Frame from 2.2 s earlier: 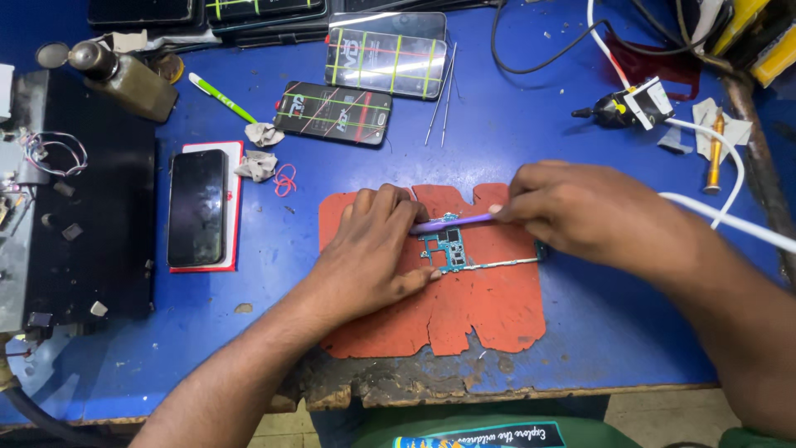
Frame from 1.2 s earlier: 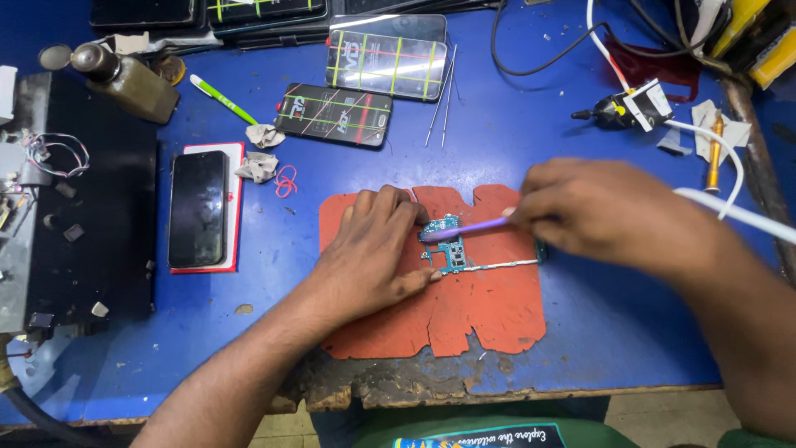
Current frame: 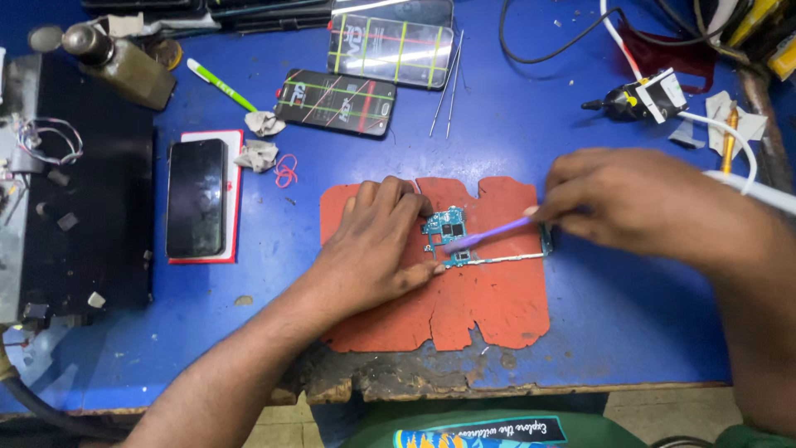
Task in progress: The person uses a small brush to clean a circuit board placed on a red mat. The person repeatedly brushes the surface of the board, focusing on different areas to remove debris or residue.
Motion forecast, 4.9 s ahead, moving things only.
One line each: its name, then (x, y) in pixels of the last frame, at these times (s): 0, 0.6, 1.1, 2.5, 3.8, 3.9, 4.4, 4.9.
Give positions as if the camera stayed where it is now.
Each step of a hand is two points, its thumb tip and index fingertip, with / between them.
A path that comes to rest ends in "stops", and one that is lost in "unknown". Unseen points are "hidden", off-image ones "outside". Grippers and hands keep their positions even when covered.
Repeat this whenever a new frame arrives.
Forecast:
purple toothbrush: (490, 234) (486, 243) (474, 232) (464, 216) (486, 213) (474, 216) (461, 219) (489, 214)
right hand: (552, 241)/(522, 223) (562, 248)/(532, 238) (549, 232)/(520, 216) (549, 218)/(513, 206) (547, 225)/(520, 208) (546, 225)/(519, 209) (538, 221)/(505, 209) (551, 223)/(528, 208)

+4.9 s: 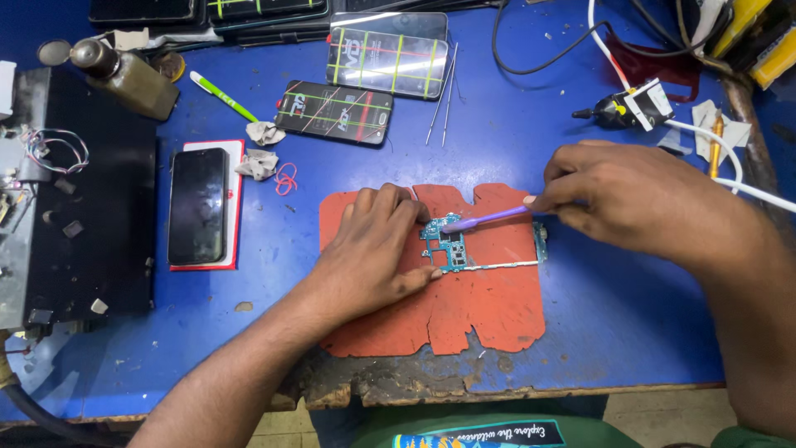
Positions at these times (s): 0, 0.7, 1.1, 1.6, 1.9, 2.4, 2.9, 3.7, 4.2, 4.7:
purple toothbrush: (486, 219) (487, 217) (476, 219) (466, 226) (462, 229) (474, 233) (482, 229) (461, 226) (475, 217) (464, 221)
right hand: (548, 228)/(525, 213) (543, 227)/(517, 213) (538, 226)/(519, 212) (543, 231)/(525, 219) (544, 236)/(521, 223) (541, 243)/(509, 227) (545, 239)/(519, 221) (530, 235)/(505, 221) (530, 229)/(506, 212) (536, 230)/(511, 215)

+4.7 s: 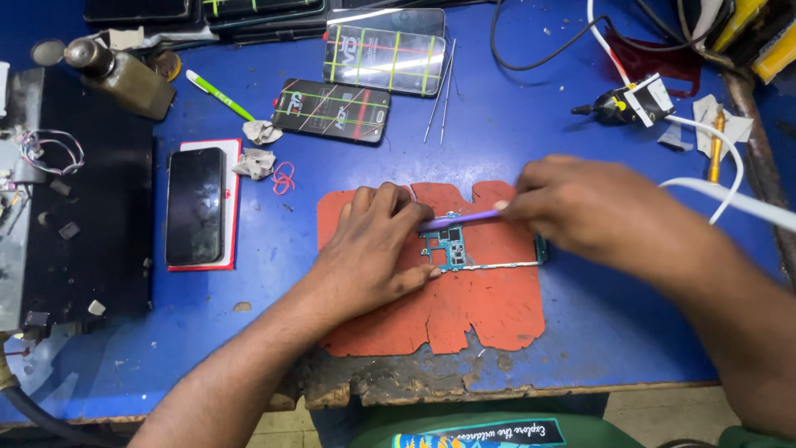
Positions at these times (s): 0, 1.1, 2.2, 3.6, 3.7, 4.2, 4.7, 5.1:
purple toothbrush: (463, 219) (468, 223) (458, 242) (462, 249) (486, 237) (461, 222) (466, 221) (473, 219)
right hand: (536, 228)/(511, 213) (547, 230)/(523, 217) (543, 242)/(508, 226) (537, 249)/(506, 231) (542, 241)/(511, 227) (531, 231)/(511, 216) (530, 232)/(501, 214) (536, 232)/(510, 217)

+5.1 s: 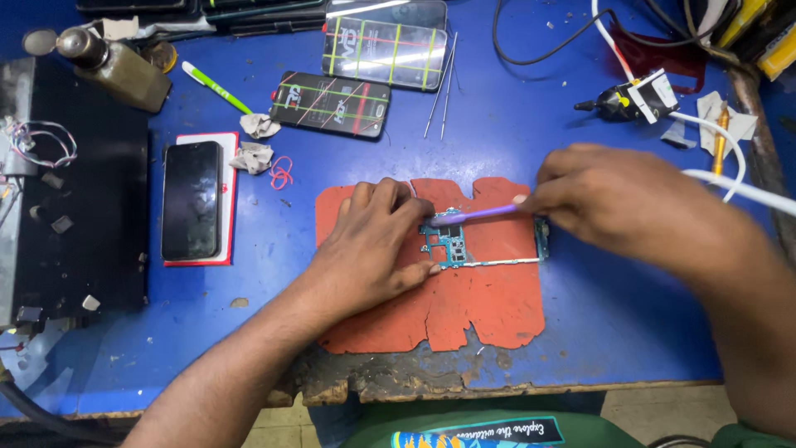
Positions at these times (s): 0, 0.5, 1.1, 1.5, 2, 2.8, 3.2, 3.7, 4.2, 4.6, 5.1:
purple toothbrush: (476, 215) (467, 217) (477, 216) (476, 213) (457, 219) (479, 224) (472, 244) (475, 252) (485, 255) (487, 214) (480, 202)
right hand: (540, 228)/(514, 213) (539, 229)/(513, 211) (533, 228)/(507, 211) (536, 230)/(517, 213) (516, 248)/(514, 228) (534, 202)/(520, 191) (533, 211)/(515, 214) (541, 216)/(508, 220) (529, 224)/(515, 221) (558, 181)/(547, 173) (543, 194)/(522, 178)

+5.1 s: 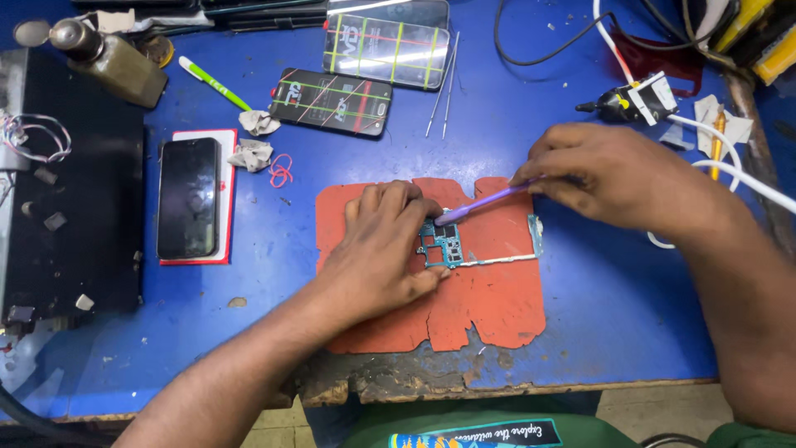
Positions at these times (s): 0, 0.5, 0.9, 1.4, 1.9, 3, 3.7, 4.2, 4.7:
purple toothbrush: (481, 204) (460, 221) (451, 224) (482, 213) (451, 227) (474, 215) (466, 215) (445, 227) (468, 217)
right hand: (543, 197)/(523, 181) (524, 217)/(501, 208) (532, 227)/(499, 214) (539, 218)/(499, 201) (529, 236)/(488, 222) (519, 223)/(499, 204) (517, 223)/(496, 211) (523, 233)/(490, 219) (518, 224)/(495, 211)

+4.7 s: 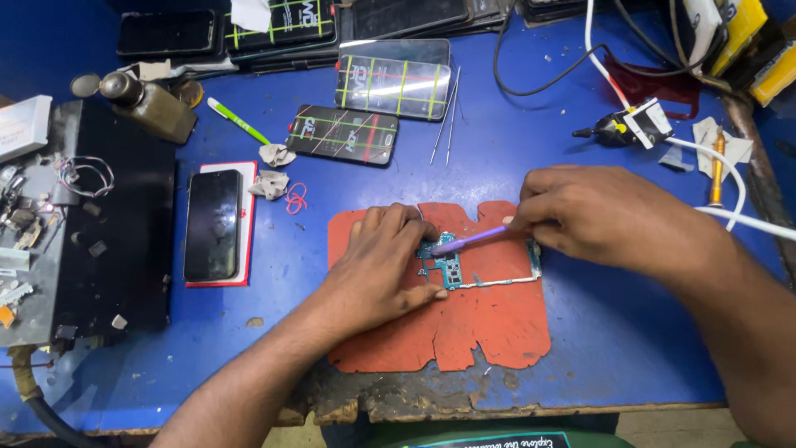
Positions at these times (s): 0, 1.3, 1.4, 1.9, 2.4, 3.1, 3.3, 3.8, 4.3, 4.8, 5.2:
purple toothbrush: (473, 239) (469, 235) (460, 238) (454, 242) (464, 236) (470, 236) (468, 238) (458, 243) (468, 239) (458, 245) (453, 249)
right hand: (522, 246)/(499, 233) (523, 247)/(505, 234) (523, 249)/(501, 238) (521, 242)/(489, 235) (516, 253)/(504, 233) (513, 259)/(506, 235) (517, 260)/(506, 236) (501, 265)/(491, 245) (516, 267)/(503, 243) (519, 265)/(508, 244) (520, 277)/(506, 253)

